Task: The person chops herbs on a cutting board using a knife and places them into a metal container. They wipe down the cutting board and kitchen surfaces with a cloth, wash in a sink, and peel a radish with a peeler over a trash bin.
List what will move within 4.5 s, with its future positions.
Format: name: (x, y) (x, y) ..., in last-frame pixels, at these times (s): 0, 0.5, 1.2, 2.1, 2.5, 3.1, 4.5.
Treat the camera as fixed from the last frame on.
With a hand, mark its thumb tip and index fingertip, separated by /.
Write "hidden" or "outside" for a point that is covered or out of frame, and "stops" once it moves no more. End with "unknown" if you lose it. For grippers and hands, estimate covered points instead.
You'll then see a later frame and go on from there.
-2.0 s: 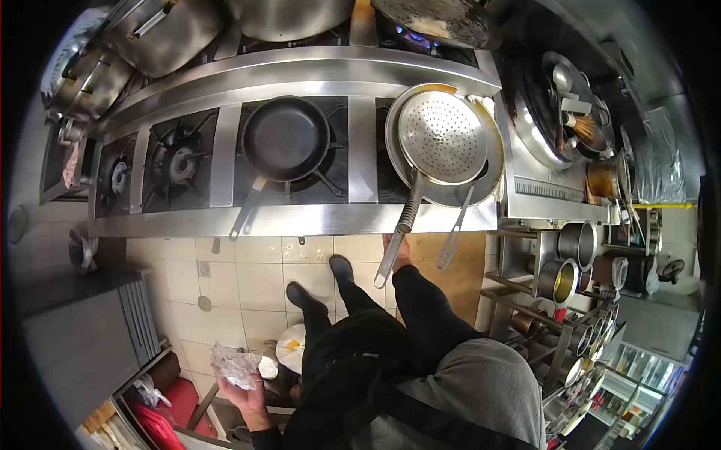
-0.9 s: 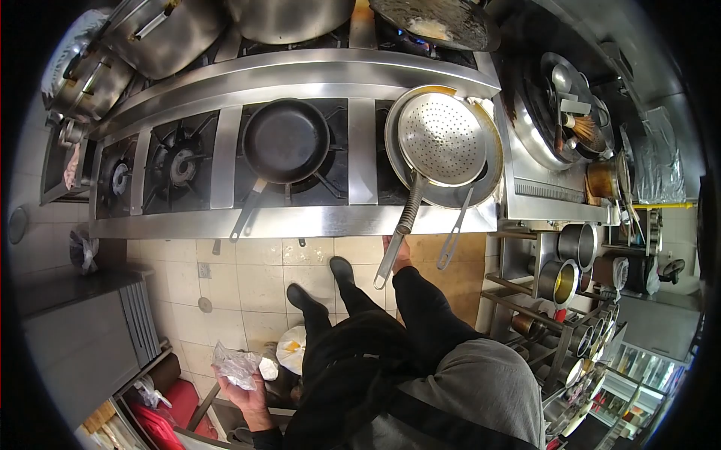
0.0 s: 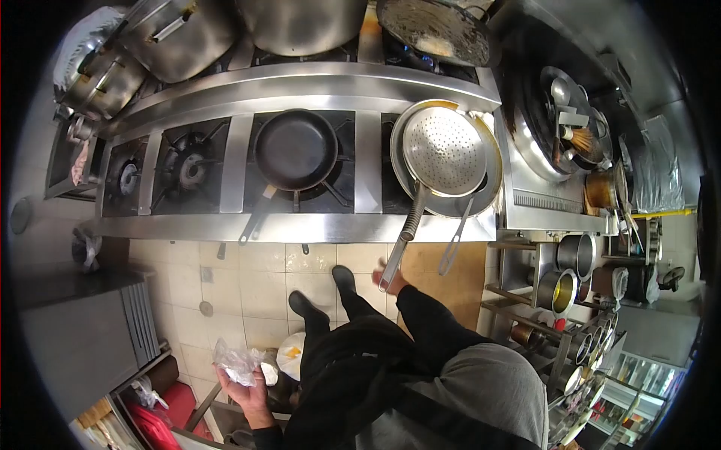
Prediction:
crumpled clear plastic bag: (238, 362) (179, 363) (99, 344) hidden hidden hidden hidden
left hand: (217, 365)/(222, 349) (165, 358)/(165, 342) (97, 339)/(95, 335) (56, 312)/(57, 307) (150, 373)/(156, 371) outside (248, 444)/(254, 444)
right hand: (376, 267)/(374, 271) (204, 285)/(202, 293) (83, 303)/(88, 330) unknown

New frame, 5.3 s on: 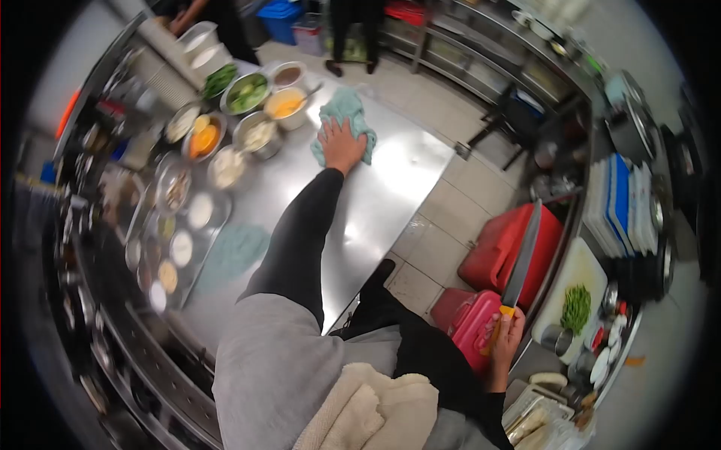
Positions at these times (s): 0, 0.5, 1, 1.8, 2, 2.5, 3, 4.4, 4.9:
teal cloth: (345, 117) (492, 237) (373, 154) hidden hidden hidden hidden hidden hidden
yellow-handled knife: (517, 279) (520, 225) (510, 284) (562, 379) (557, 390) (548, 385) (539, 372) (563, 340) (564, 333)
small metal cup: (555, 339) (555, 339) (555, 339) (554, 338) (566, 341) (611, 279) stops
left hand: (365, 140)/(347, 122) (508, 230)/(515, 233) (391, 155)/(386, 140) (564, 339)/(571, 343) (580, 335)/(582, 334) (611, 298)/(620, 298) (587, 318)/(583, 311) (565, 322)/(587, 320) (568, 324)/(579, 325)
right hand: (508, 315)/(510, 306) (519, 264)/(529, 253) (514, 325)/(529, 314) (546, 387)/(549, 390) (548, 384)/(548, 391) (550, 373)/(545, 379) (537, 371)/(533, 373) (555, 343)/(552, 348) (555, 337)/(553, 342)

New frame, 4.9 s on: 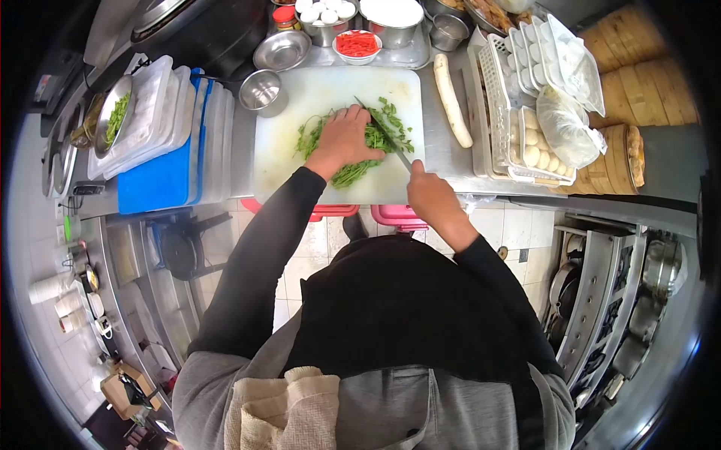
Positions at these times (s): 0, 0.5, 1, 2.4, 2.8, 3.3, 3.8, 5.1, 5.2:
yellow-handled knife: (390, 141) (384, 143) (402, 128) (429, 145) (428, 146) (418, 152) (382, 149) (371, 155) (368, 157)
left hand: (381, 158)/(366, 119) (375, 157)/(359, 121) (337, 109)/(332, 99) (160, 270)/(164, 265) (250, 265)/(238, 263) (332, 131)/(327, 127) (371, 160)/(353, 126) (348, 147)/(333, 129) (344, 142)/(336, 130)
right hand: (413, 179)/(419, 174) (408, 176)/(416, 172) (417, 156)/(424, 152) (447, 177)/(448, 169) (448, 182)/(451, 174) (433, 194)/(438, 187) (415, 184)/(418, 178) (400, 182)/(408, 175) (393, 184)/(401, 179)

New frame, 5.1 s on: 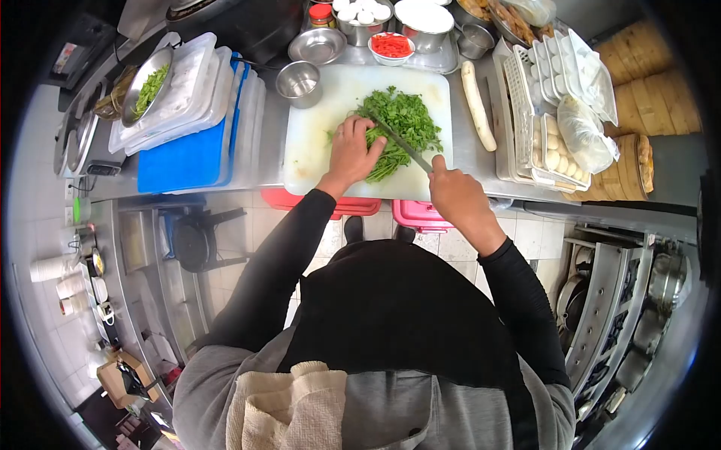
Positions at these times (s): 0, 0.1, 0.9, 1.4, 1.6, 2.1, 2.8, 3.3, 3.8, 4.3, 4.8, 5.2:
yellow-handled knife: (408, 148) (403, 151) (397, 152) (390, 132) (393, 148) (384, 139) (380, 153) (371, 146) (448, 167) (460, 176) stops
left hand: (384, 140)/(370, 122) (380, 136)/(372, 124) (364, 127)/(359, 122) (361, 134)/(347, 122) (366, 146)/(353, 129) (366, 152)/(356, 135) (357, 164)/(349, 145) (357, 176)/(346, 143) (362, 145)/(361, 122) (323, 99)/(327, 87) (296, 78)/(296, 73) (368, 120)/(367, 100)
right hand: (435, 176)/(442, 170) (427, 178)/(434, 174) (424, 180)/(431, 173) (411, 157)/(418, 152) (423, 176)/(429, 167) (405, 162)/(412, 158) (408, 179)/(417, 172) (393, 173)/(403, 166) (459, 201)/(463, 200) (469, 212)/(469, 206) (470, 218)/(472, 212) (469, 214)/(472, 211)

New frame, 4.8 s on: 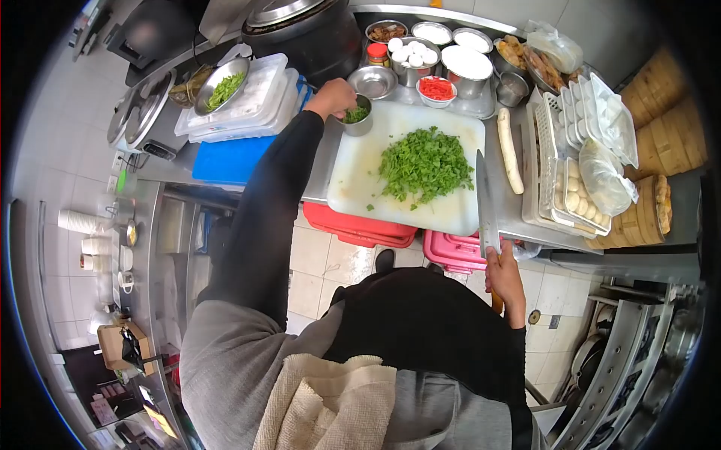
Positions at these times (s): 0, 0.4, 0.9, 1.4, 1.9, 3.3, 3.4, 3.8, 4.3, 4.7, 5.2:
yellow-handled knife: (487, 216) (486, 216) (491, 216) (488, 214) (489, 217) (486, 215) (486, 213) (471, 181) (448, 181) (480, 190) (481, 191)
bunch of green herbs: (426, 164) (431, 166) (432, 166) (425, 168) (425, 168) (425, 168) (425, 168) (425, 168) (415, 176) (433, 178) (435, 175)
left hand: (351, 107)/(351, 103) (409, 153)/(410, 135) (412, 148)/(413, 134) (358, 110)/(357, 97) (379, 108)/(377, 104) (350, 109)/(351, 100) (354, 111)/(353, 104) (358, 107)/(366, 104) (379, 160)/(377, 135) (422, 195)/(424, 155) (440, 185)/(439, 165)
right hand: (490, 251)/(493, 246) (489, 246)/(493, 246) (494, 246)/(496, 243) (491, 248)/(494, 241) (490, 246)/(498, 240) (491, 250)/(495, 244) (490, 248)/(496, 244) (477, 221)/(484, 209) (472, 212)/(473, 197) (489, 228)/(494, 218) (489, 228)/(495, 216)

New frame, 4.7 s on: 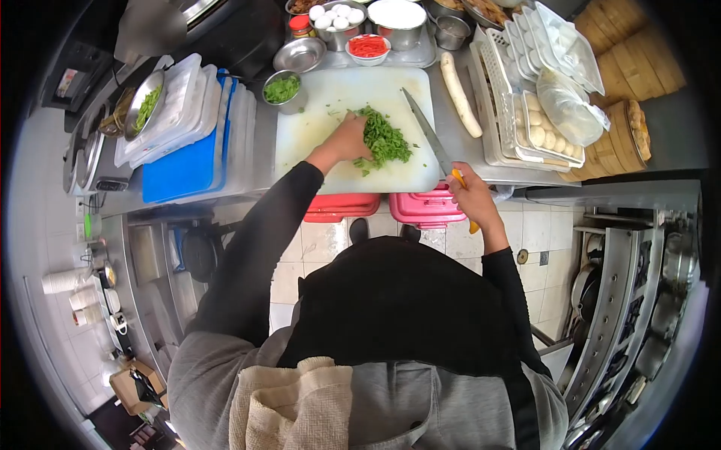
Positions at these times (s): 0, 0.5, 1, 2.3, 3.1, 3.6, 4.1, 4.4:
yellow-handled knife: (433, 141) (434, 142) (432, 142) (427, 140) (429, 147) (435, 151) (439, 157) (428, 153)
small metal cup: (284, 91) (284, 91) (284, 91) (284, 91) (285, 91) (314, 75) (354, 73) (354, 73)
bunch of green herbs: (381, 138) (382, 135) (304, 87) (284, 90) (285, 85) (314, 70) (353, 69) (353, 69)
left hand: (371, 159)/(365, 117) (388, 144)/(383, 124) (307, 90)/(302, 85) (279, 80)/(284, 81) (269, 100)/(260, 101) (298, 79)/(294, 80) (273, 101)/(273, 101) (276, 118)/(277, 118)
right hand: (451, 178)/(454, 167) (450, 179)/(454, 165) (450, 179)/(452, 165) (451, 180)/(452, 165) (449, 188)/(452, 176) (455, 193)/(456, 180) (459, 201)/(462, 187) (451, 197)/(455, 185)

